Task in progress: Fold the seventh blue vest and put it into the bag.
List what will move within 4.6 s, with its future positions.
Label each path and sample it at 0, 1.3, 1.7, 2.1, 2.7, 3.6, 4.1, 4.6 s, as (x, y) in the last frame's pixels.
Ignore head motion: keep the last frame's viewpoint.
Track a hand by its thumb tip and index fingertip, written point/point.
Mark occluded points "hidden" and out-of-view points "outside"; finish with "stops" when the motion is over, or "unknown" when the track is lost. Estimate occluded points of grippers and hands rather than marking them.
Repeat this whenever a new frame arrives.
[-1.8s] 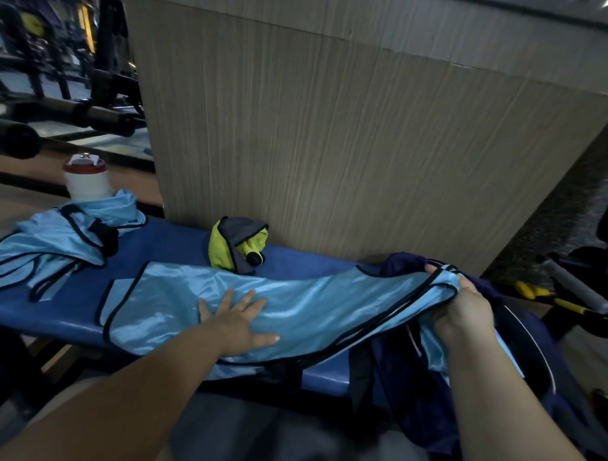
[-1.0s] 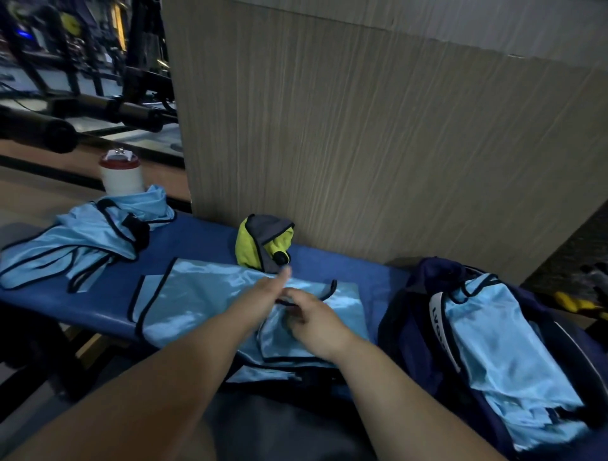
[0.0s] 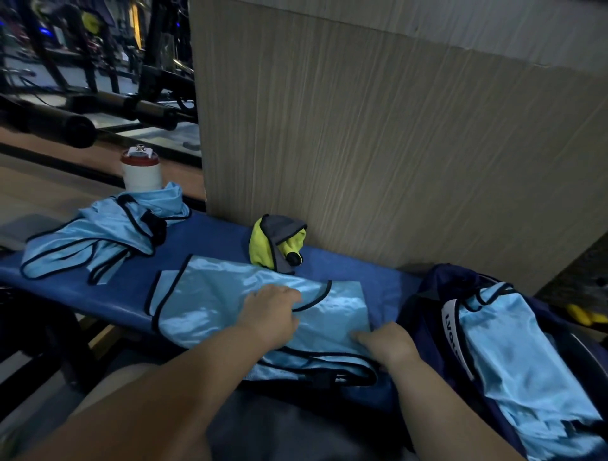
light blue vest with black trim: (266, 321) (306, 329) (308, 305) (306, 312) (305, 321) (316, 324) (346, 277) (328, 321)
left hand: (300, 312)/(300, 294) (273, 258)/(286, 275) (273, 286)/(266, 250) (283, 298)/(294, 273) (290, 308)/(277, 278) (297, 282)/(300, 271) (318, 278)/(323, 268) (278, 347)/(289, 335)
right hand: (349, 334)/(368, 346) (315, 272)/(314, 257) (271, 340)/(281, 288) (295, 340)/(299, 312) (330, 329)/(336, 310) (359, 304)/(359, 307) (379, 291)/(384, 291) (360, 371)/(358, 354)

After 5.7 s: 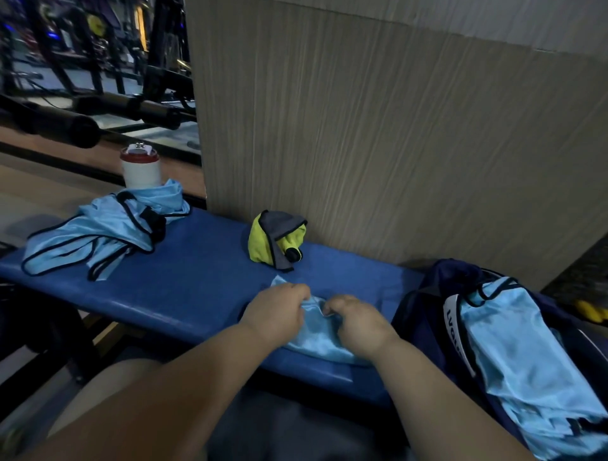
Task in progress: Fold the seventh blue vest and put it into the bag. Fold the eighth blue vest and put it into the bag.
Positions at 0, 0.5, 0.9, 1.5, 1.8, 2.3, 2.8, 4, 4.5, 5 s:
light blue vest with black trim: (315, 328) (312, 332) (322, 337) (482, 302) (532, 335) (511, 332) (511, 341) (525, 349) (522, 353) (527, 350)
navy duffel bag: (503, 361) (503, 361) (503, 361) (503, 361) (503, 361) (520, 394) (517, 382) (508, 386) (509, 381) (513, 382)
left hand: (299, 301)/(305, 293) (308, 319)/(322, 297) (317, 321)/(303, 290) (460, 283)/(468, 260) (512, 336)/(517, 313) (463, 301)/(444, 285) (465, 258)/(466, 271) (502, 299)/(495, 296) (495, 299)/(490, 293) (478, 292)/(464, 284)
right hand: (345, 323)/(322, 307) (322, 324)/(337, 302) (336, 335)/(331, 317) (488, 304)/(465, 276) (553, 337)/(535, 301) (488, 320)/(493, 299) (482, 329)/(475, 308) outside (497, 331)/(514, 306) (492, 298)/(499, 281)

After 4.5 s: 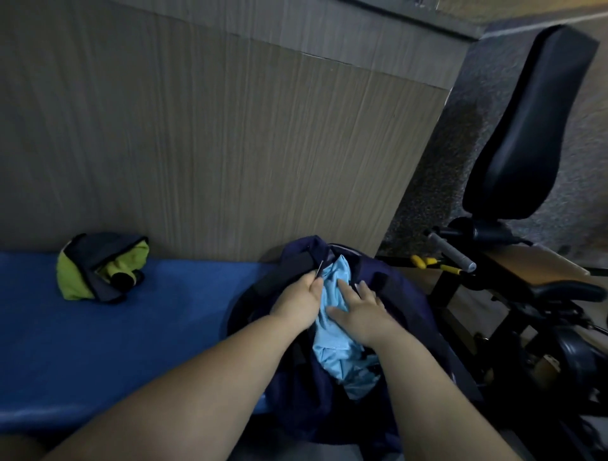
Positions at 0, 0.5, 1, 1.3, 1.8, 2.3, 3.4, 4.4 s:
light blue vest with black trim: outside outside outside outside outside outside (122, 315) (142, 360)
navy duffel bag: (347, 342) (345, 342) (248, 301) stops
left hand: (318, 276)/(319, 271) (297, 275)/(295, 269) (83, 309)/(86, 305) outside outside outside (80, 235)/(58, 208) (185, 217)/(193, 200)
right hand: (324, 304)/(339, 277) (312, 277)/(321, 259) (97, 323)/(105, 302) outside/(11, 328) outside (21, 315)/(20, 308) (248, 244)/(241, 260) (168, 281)/(181, 268)

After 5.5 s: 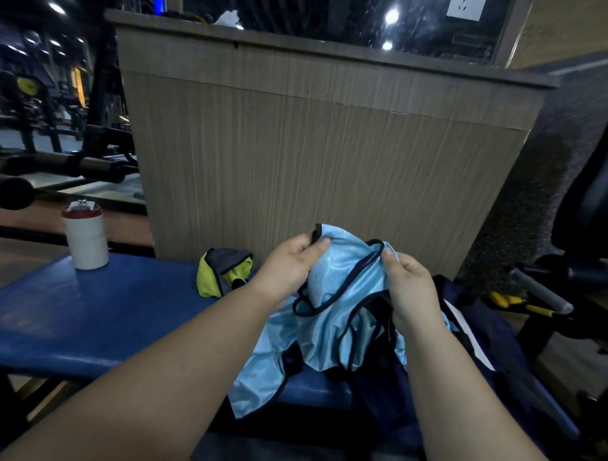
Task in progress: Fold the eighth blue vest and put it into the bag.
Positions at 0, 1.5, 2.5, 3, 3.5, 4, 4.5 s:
light blue vest with black trim: (328, 309) (296, 293) (292, 296) (292, 304) (278, 306) (295, 299) (298, 307)
left hand: (332, 239)/(337, 244) (279, 218)/(269, 215) (221, 183)/(226, 190) (283, 201)/(295, 196) (290, 200)/(304, 199) (301, 223)/(289, 204) (312, 247)/(308, 246)
right hand: (383, 248)/(370, 258) (365, 230)/(345, 245) (372, 240)/(373, 226) (322, 255)/(328, 246) (337, 218)/(290, 241) (341, 233)/(329, 218) (343, 227)/(332, 219)

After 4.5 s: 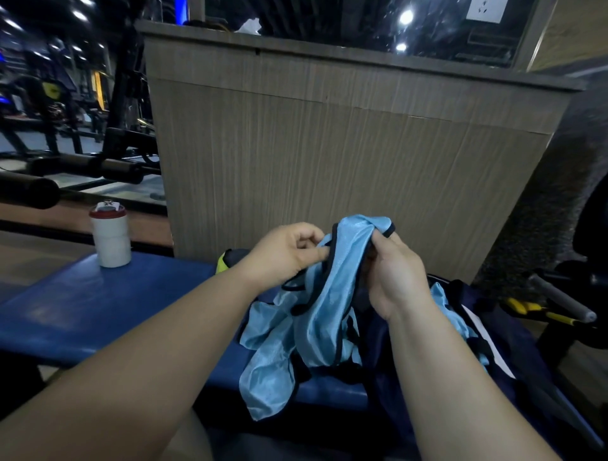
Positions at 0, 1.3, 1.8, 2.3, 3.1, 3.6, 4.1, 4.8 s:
light blue vest with black trim: (318, 309) (322, 303) (343, 307) (315, 341) (342, 298) (345, 360) (344, 332) (323, 350)
left hand: (333, 250)/(329, 249) (313, 244)/(323, 236) (232, 301)/(231, 304) (294, 259)/(297, 262) (313, 296)/(316, 298) (330, 318)/(333, 307) (340, 245)/(349, 242) (336, 223)/(331, 233)
right hand: (363, 231)/(353, 223) (387, 181)/(374, 177) (493, 207)/(491, 195) (332, 250)/(328, 245) (446, 183)/(448, 180) (417, 207)/(415, 215) (333, 230)/(338, 236) (342, 221)/(349, 241)

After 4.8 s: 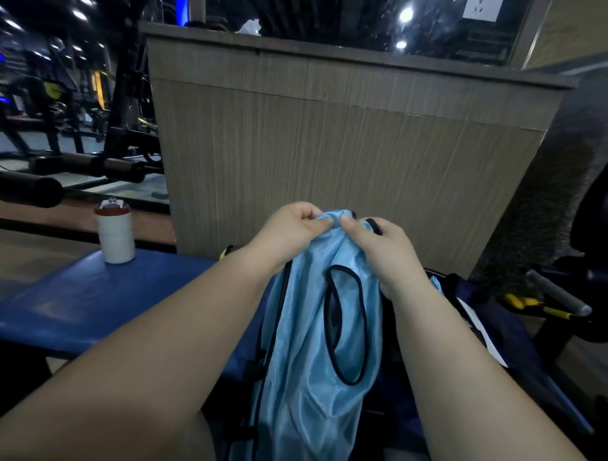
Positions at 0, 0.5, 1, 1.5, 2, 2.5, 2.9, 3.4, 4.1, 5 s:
light blue vest with black trim: (321, 337) (333, 335) (330, 334) (322, 355) (296, 350) (312, 345) (310, 320) (302, 327) (287, 326) (323, 315)
left hand: (334, 218)/(329, 227) (326, 219)/(317, 219) (315, 224)/(317, 227) (231, 200)/(238, 202) (221, 195)/(211, 207) (254, 185)/(246, 192) (305, 202)/(308, 182) (325, 217)/(324, 184) (325, 212)/(303, 215) (297, 287)/(305, 268)
right hand: (339, 215)/(346, 234) (351, 219)/(346, 222) (344, 227)/(343, 228) (443, 208)/(434, 234) (397, 251)/(401, 240) (426, 201)/(431, 223) (381, 187)/(379, 204) (336, 200)/(334, 220) (299, 239)/(325, 215) (382, 184)/(373, 174)

